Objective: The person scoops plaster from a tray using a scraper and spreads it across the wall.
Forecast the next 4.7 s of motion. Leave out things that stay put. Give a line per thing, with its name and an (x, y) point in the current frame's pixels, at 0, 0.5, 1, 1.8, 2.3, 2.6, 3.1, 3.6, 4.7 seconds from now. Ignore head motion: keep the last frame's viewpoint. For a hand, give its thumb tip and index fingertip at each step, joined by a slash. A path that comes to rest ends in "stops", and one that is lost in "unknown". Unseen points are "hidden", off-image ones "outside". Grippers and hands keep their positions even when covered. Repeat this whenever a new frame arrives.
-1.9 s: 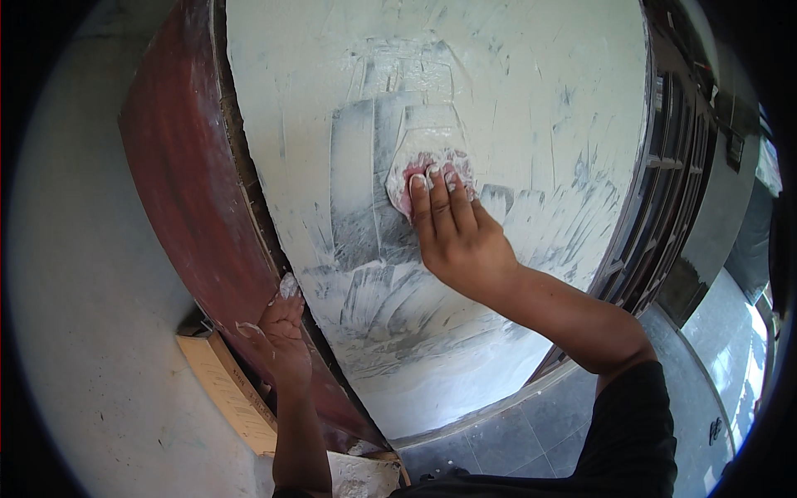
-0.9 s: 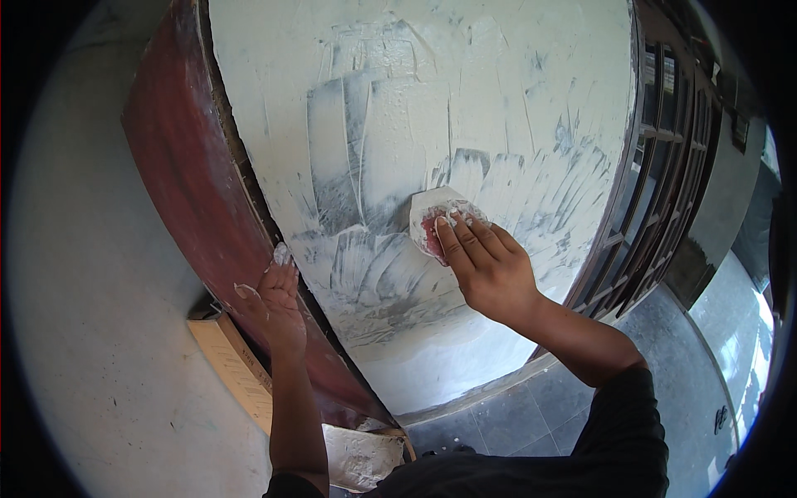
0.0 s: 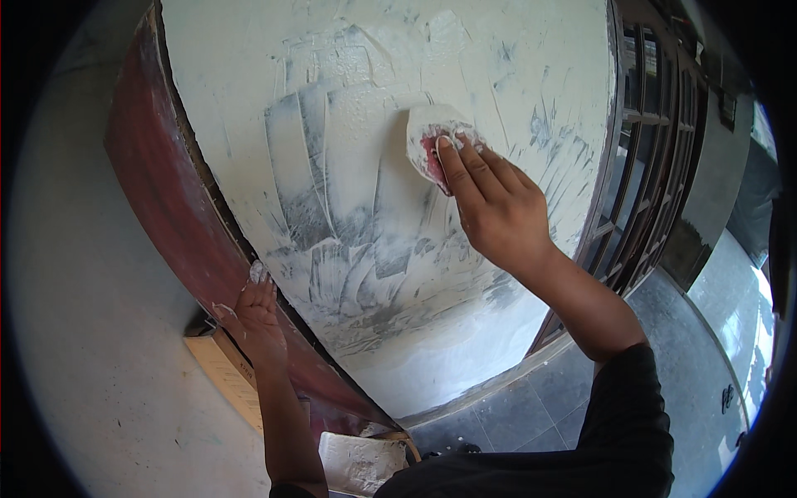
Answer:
plaster-covered red scraper: (441, 144) (454, 137) (458, 156) (408, 110) (436, 239) (447, 135) (474, 139) (472, 271) (431, 248)
left hand: (211, 308)/(256, 273) (203, 314)/(248, 278) (211, 326)/(239, 268) (264, 353)/(276, 244) (295, 366)/(302, 285) (305, 368)/(307, 288) (317, 364)/(315, 285) (346, 363)/(335, 297) (373, 338)/(358, 277)
right hand: (462, 186)/(451, 143) (468, 177)/(457, 140) (476, 188)/(465, 152) (426, 151)/(407, 117) (456, 272)/(444, 240) (463, 173)/(450, 138) (493, 175)/(480, 137) (486, 299)/(476, 272) (441, 276)/(427, 256)

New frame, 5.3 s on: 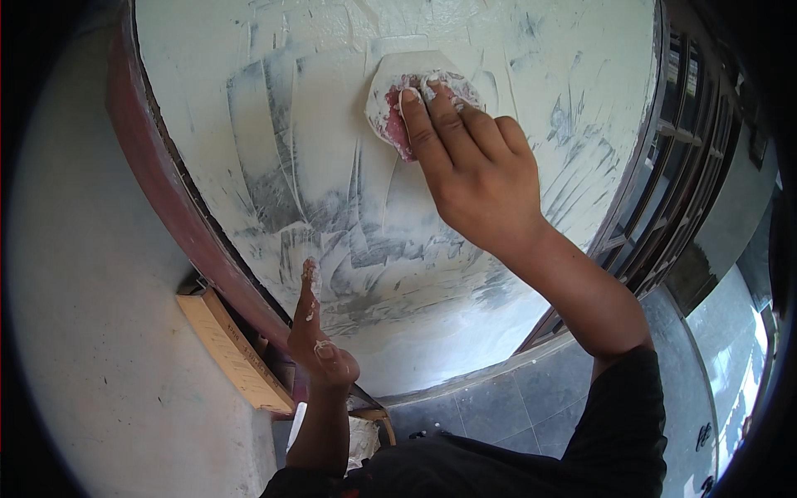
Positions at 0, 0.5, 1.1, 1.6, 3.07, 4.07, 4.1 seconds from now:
plaster-covered red scraper: (418, 100) (458, 149) (449, 284) (461, 268) (471, 112) (469, 212) (472, 229)
right hand: (438, 147)/(419, 101) (480, 191)/(465, 148) (460, 315)/(448, 290) (468, 293)/(460, 270) (486, 162)/(475, 117) (482, 239)/(469, 211) (478, 261)/(466, 237)

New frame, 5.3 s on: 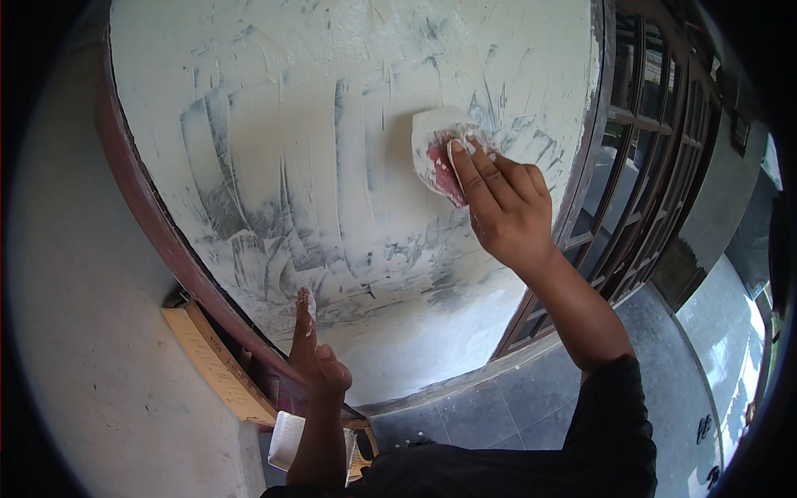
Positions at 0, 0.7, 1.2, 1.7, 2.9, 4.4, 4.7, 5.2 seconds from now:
plaster-covered red scraper: (450, 149) (461, 246) (440, 201) (476, 96) (499, 214) (490, 223) (513, 109) (487, 268)
left hand: (316, 342)/(303, 298) (313, 343)/(302, 300) (323, 338)/(308, 294) (386, 284)/(370, 230) (367, 316)/(350, 270) (388, 303)/(366, 256) (392, 295)/(374, 249) (425, 306)/(405, 262)
right hand: (476, 185)/(459, 147) (483, 267)/(470, 238) (464, 230)/(441, 205) (501, 126)/(484, 88) (511, 233)/(500, 208) (500, 248)/(490, 225) (530, 139)/(520, 102) (502, 291)/(494, 265)

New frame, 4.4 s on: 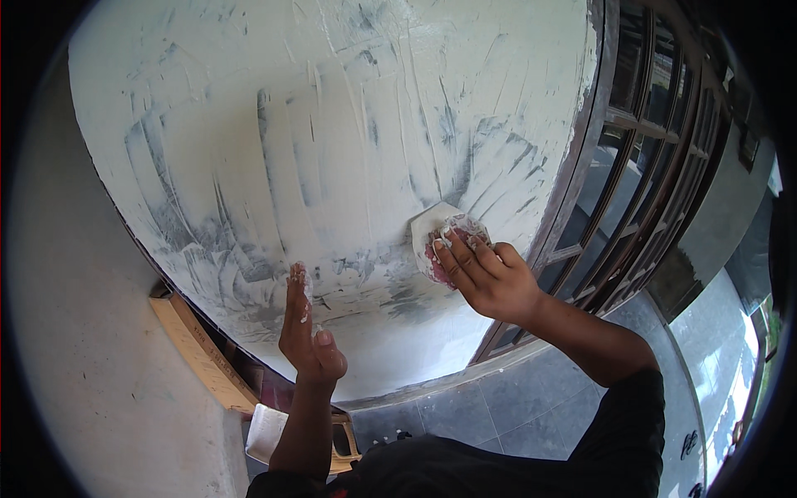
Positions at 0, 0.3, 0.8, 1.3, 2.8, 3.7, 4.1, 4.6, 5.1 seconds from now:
plaster-covered red scraper: (447, 240) (471, 109) (448, 286) (448, 197) (471, 345) (376, 486) (330, 487) (306, 470) (310, 469)
left hand: (319, 329)/(302, 276) (325, 321)/(312, 269) (363, 333)/(347, 282) (362, 351)/(342, 308) (376, 379)/(375, 355) outside outside (268, 492)/(287, 493) (279, 472)/(301, 473)
right hand: (458, 268)/(446, 244) (494, 146)/(479, 100) (464, 311)/(456, 283) (470, 229)/(457, 189) (480, 362)/(473, 345) (388, 493)/(378, 481) (338, 497)/(333, 486) (316, 478)/(314, 466) (315, 481)/(308, 472)

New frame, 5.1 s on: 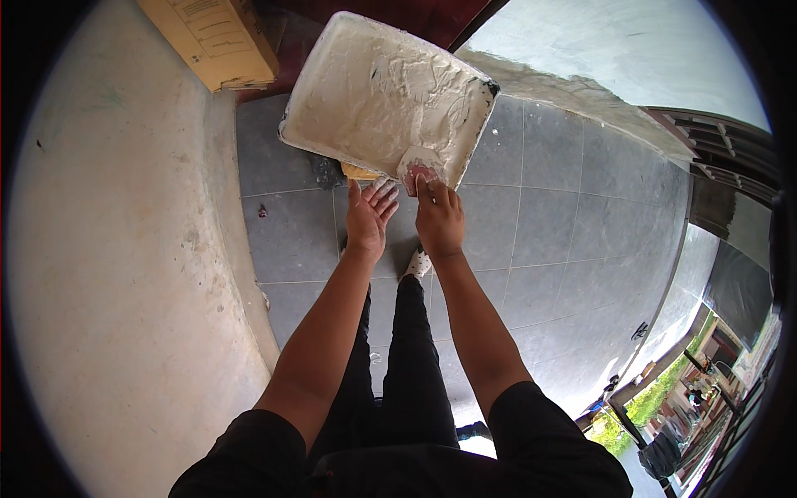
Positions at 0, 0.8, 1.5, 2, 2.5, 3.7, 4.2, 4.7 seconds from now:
plaster-covered red scraper: (421, 171) (418, 197) (437, 171) (419, 150) (412, 173) (458, 155) (407, 158) (402, 181)
left hand: (347, 179)/(384, 179) (355, 170)/(379, 174) (363, 154)/(374, 156) (357, 153)/(369, 157) (347, 156)/(368, 164) (347, 165)/(382, 170) (340, 150)/(362, 158) (350, 149)/(362, 156)
right hand: (425, 199)/(419, 176) (424, 220)/(421, 200) (451, 179)/(448, 160) (428, 174)/(424, 154) (410, 203)/(404, 181) (468, 179)/(469, 164) (407, 186)/(402, 160) (399, 211)/(394, 185)

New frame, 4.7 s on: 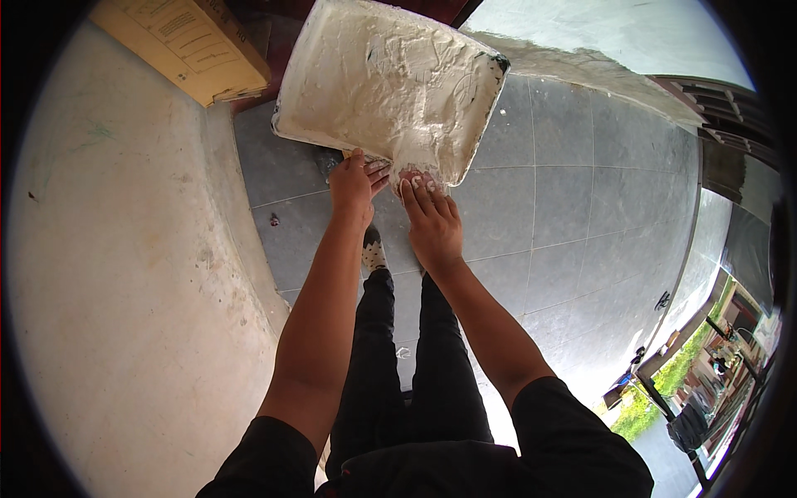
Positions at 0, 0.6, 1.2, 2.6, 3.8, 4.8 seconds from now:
plaster-covered red scraper: (417, 177) (478, 189) (466, 160) (419, 138) (451, 147) (452, 148)
left hand: (358, 149)/(371, 155) (357, 150)/(372, 158) (367, 160)/(392, 164) (363, 177)/(394, 168) (367, 176)/(406, 171) (365, 177)/(405, 171)
right hand: (418, 209)/(409, 182) (489, 212)/(490, 180) (491, 169)/(480, 144) (442, 132)/(426, 110) (470, 145)/(456, 124) (471, 144)/(460, 124)

